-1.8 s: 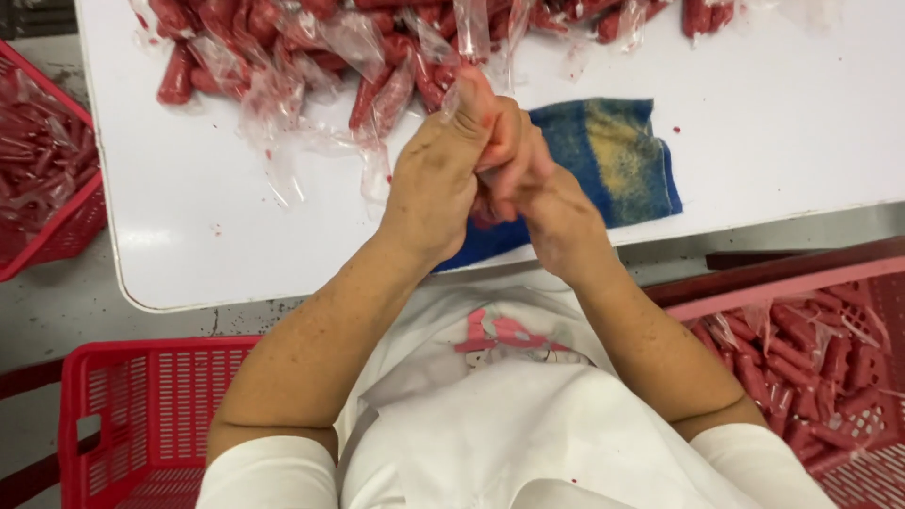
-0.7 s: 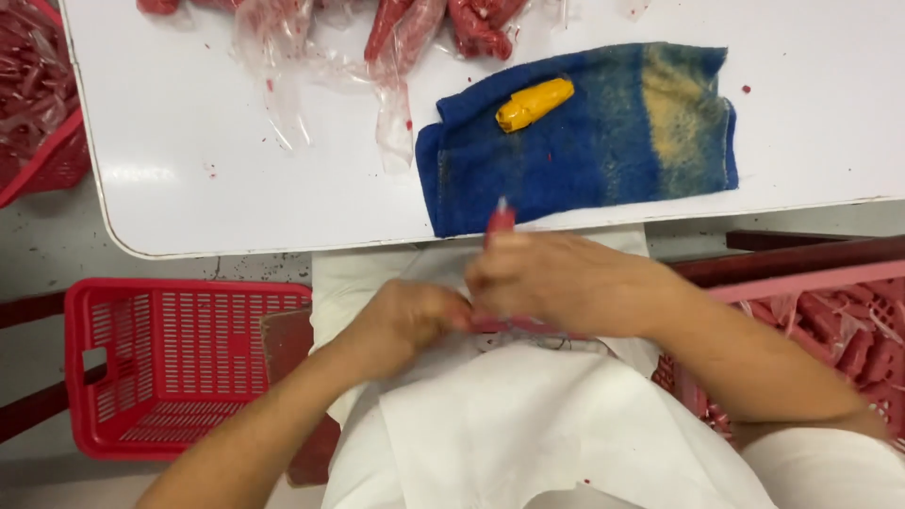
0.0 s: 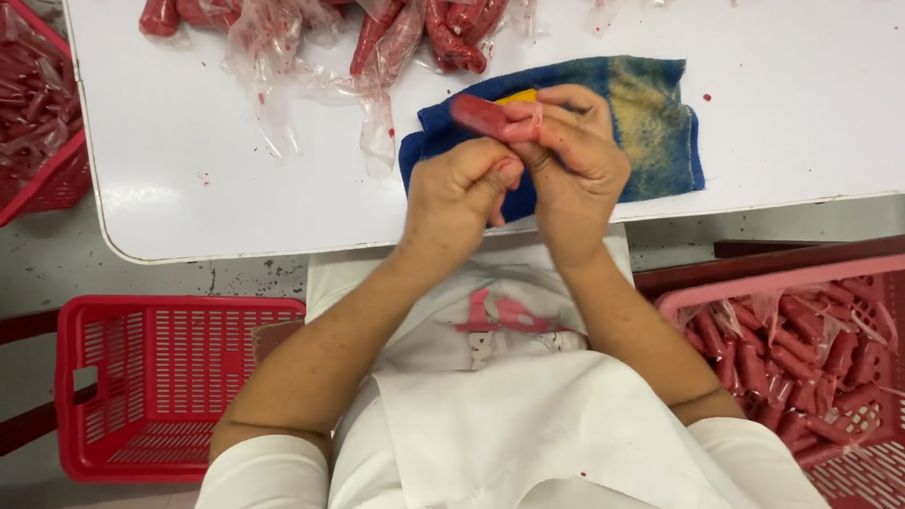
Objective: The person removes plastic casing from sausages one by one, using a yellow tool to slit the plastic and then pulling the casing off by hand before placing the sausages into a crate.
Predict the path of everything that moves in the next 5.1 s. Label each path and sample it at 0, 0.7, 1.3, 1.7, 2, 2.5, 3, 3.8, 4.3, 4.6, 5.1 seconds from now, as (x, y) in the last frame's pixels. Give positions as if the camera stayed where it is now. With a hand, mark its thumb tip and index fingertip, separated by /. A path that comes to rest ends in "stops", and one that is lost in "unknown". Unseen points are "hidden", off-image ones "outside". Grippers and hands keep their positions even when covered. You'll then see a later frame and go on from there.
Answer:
red sausage in plastic casing: (484, 117) (513, 201) (526, 206) hidden hidden hidden hidden hidden hidden hidden hidden
red sausage in plastic casing: hidden hidden hidden hidden (464, 44) (485, 155) (472, 176) (460, 196) (468, 312) (459, 156) (514, 150)
left hand: (514, 165)/(511, 187) (542, 224)/(510, 194) (536, 170)/(545, 164) outside (458, 82)/(466, 22) (511, 41)/(548, 70) (601, 84)/(524, 126) (430, 252)/(449, 278) (460, 271)/(479, 274) (513, 176)/(525, 196) (524, 167)/(485, 205)
right hand: (513, 130)/(508, 132) (514, 201)/(511, 193) (526, 215)/(523, 205) (664, 352)/(654, 310) (598, 99)/(543, 42) (501, 122)/(470, 123) (513, 143)/(486, 155) (434, 263)/(435, 265) (525, 273)/(538, 294) (518, 143)/(519, 143) (518, 161)/(502, 176)

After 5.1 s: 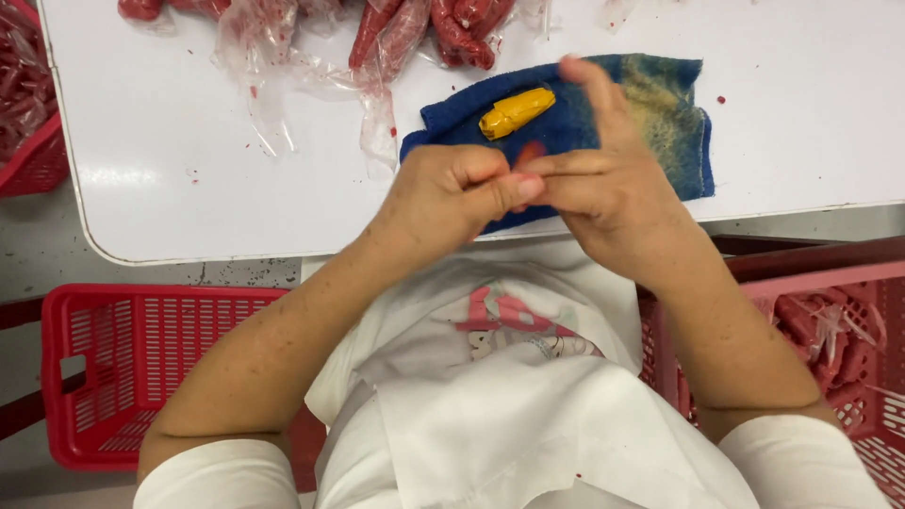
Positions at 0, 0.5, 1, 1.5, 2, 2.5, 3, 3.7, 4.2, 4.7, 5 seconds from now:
red sausage in plastic casing: hidden hidden hidden hidden (564, 154) (566, 163) (522, 185) (469, 209) (494, 197) (498, 177) hidden
left hand: (537, 181)/(495, 219) (538, 209)/(517, 180) (538, 227)/(546, 224) outside outside/(616, 3) (624, 72)/(637, 93) (418, 249)/(466, 259) (513, 216)/(514, 248) (517, 227)/(501, 185) (503, 196)/(461, 138) (546, 200)/(564, 197)
right hand: (532, 174)/(514, 188) (521, 174)/(523, 156) (518, 238)/(499, 199) (708, 341)/(701, 333) (581, 94)/(547, 116) (547, 146)/(553, 162) (473, 239)/(465, 235) (529, 182)/(525, 179) (514, 206)/(501, 214) (489, 178)/(512, 150) (500, 195)/(498, 176)

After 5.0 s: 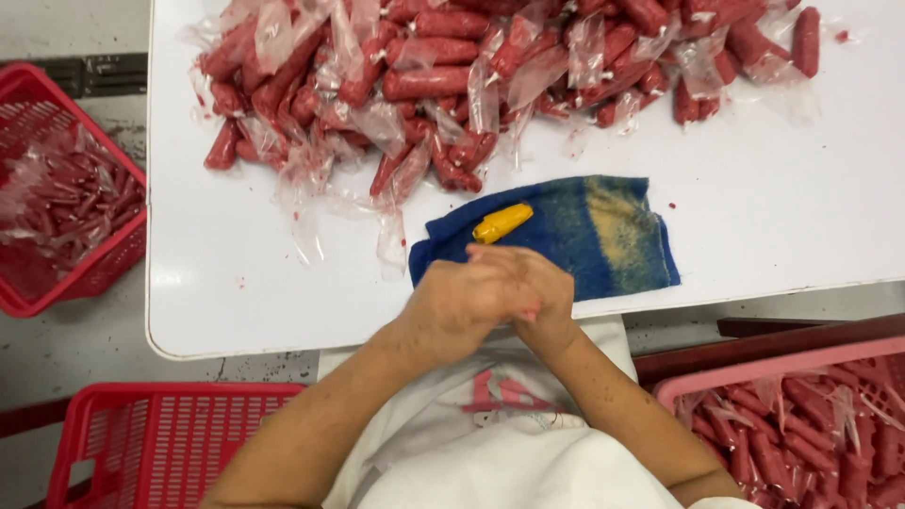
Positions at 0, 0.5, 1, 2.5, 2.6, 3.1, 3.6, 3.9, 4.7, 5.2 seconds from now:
red sausage in plastic casing: (424, 82) (435, 171) (448, 282) hidden (417, 271) (314, 202) (234, 218) (278, 152) (536, 271) (510, 307)
left hand: (518, 298)/(535, 294) (470, 88)/(439, 55) (488, 242)/(501, 245) (454, 282)/(439, 267) (443, 288)/(449, 268) (348, 224)/(377, 155) (265, 234)/(279, 217) (256, 141)/(264, 112) (487, 339)/(489, 359) (520, 300)/(539, 303)
right hand: (487, 294)/(486, 278) (720, 444)/(733, 399) (519, 271)/(500, 181) (416, 264)/(410, 255) (435, 244)/(442, 252) (346, 183)/(340, 178) outside (277, 185)/(246, 147) (489, 321)/(481, 316) (556, 270)/(550, 266)

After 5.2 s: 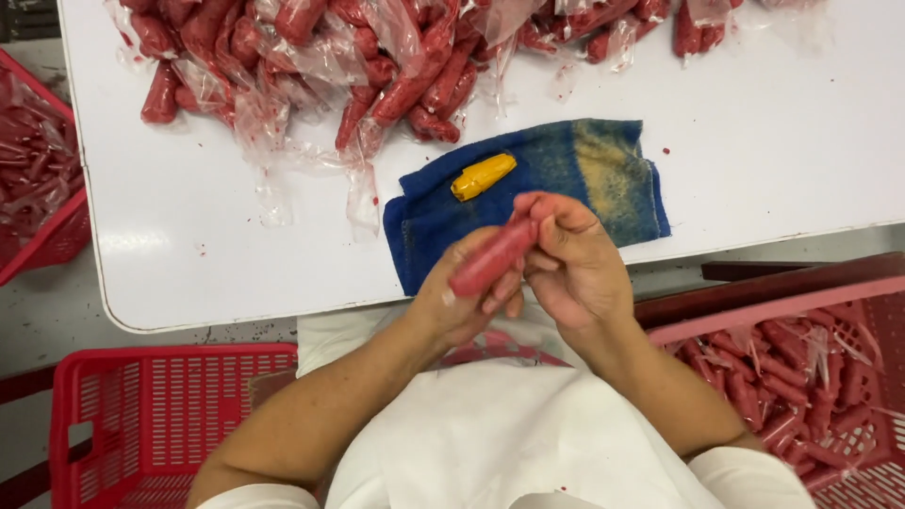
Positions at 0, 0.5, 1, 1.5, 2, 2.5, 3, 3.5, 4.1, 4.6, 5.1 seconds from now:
red sausage in plastic casing: (492, 257) (510, 255) (493, 226) hidden hidden hidden hidden hidden hidden hidden hidden
red sausage in plastic casing: (406, 88) (406, 88) (406, 88) (406, 88) (433, 58) (421, 204) (414, 221) (353, 236) (275, 255) (70, 242) (103, 204)
left hand: (503, 249)/(522, 252) (537, 221)/(501, 224) (518, 253)/(499, 216) (525, 245)/(532, 239) (463, 91)/(405, 69) (433, 218)/(441, 162) (445, 231)/(426, 206) (435, 224)/(419, 86) (306, 324)/(347, 195) (95, 260)/(163, 139) (174, 221)/(169, 188)
right hand: (541, 216)/(535, 213) (523, 254)/(524, 252) (494, 221)/(496, 207) (497, 265)/(475, 211) (706, 383)/(708, 326) (468, 210)/(434, 151) (467, 177)/(461, 198) (415, 195)/(424, 185) (356, 141)/(357, 119) (207, 56)/outside outside

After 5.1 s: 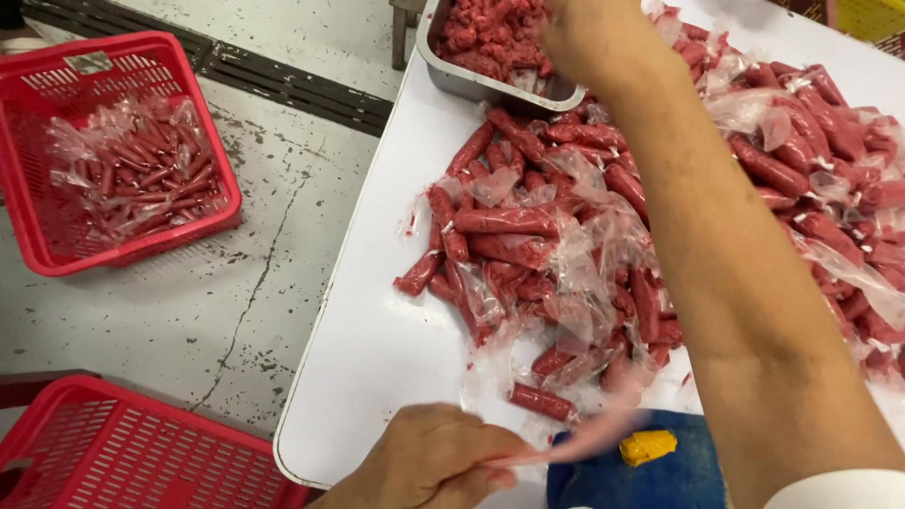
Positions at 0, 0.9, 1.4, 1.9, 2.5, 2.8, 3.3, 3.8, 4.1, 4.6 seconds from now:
red sausage in plastic casing: (495, 461) outside outside outside outside outside outside outside outside outside
left hand: (514, 476)/(519, 443) outside outside outside outside outside/(708, 507) outside/(666, 476) (681, 478)/(670, 493) outside (698, 504)/(703, 423)
right hand: (559, 32)/(559, 51) outside outside outside outside outside (664, 499)/(688, 476) (673, 501)/(677, 488) (655, 499)/(646, 480) outside

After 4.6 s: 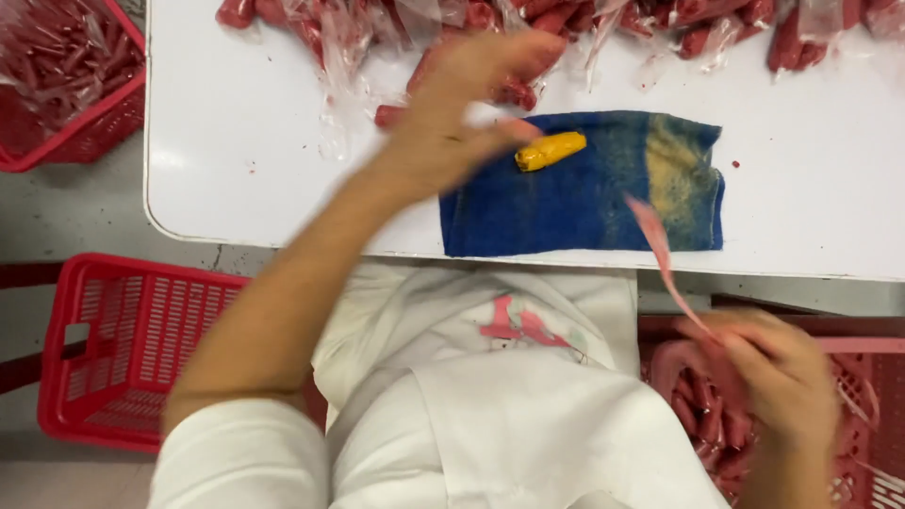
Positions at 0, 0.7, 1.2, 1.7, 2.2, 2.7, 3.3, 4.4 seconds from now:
red sausage in plastic casing: (392, 117) (553, 188) (532, 209) (524, 205) (517, 278) (567, 236) (567, 202) hidden
left hand: (538, 132)/(554, 46) (605, 83)/(623, 71) (622, 85)/(596, 172) (506, 281)/(502, 298) (550, 278)/(534, 301) (578, 284)/(591, 189) (587, 197)/(595, 184) (511, 137)/(524, 135)
right hand: (719, 331)/(696, 326) (570, 132)/(532, 164) (548, 191)/(533, 205) (478, 268)/(477, 265) (584, 248)/(582, 264) (577, 245)/(573, 242) (567, 198)/(606, 185) (627, 154)/(558, 81)

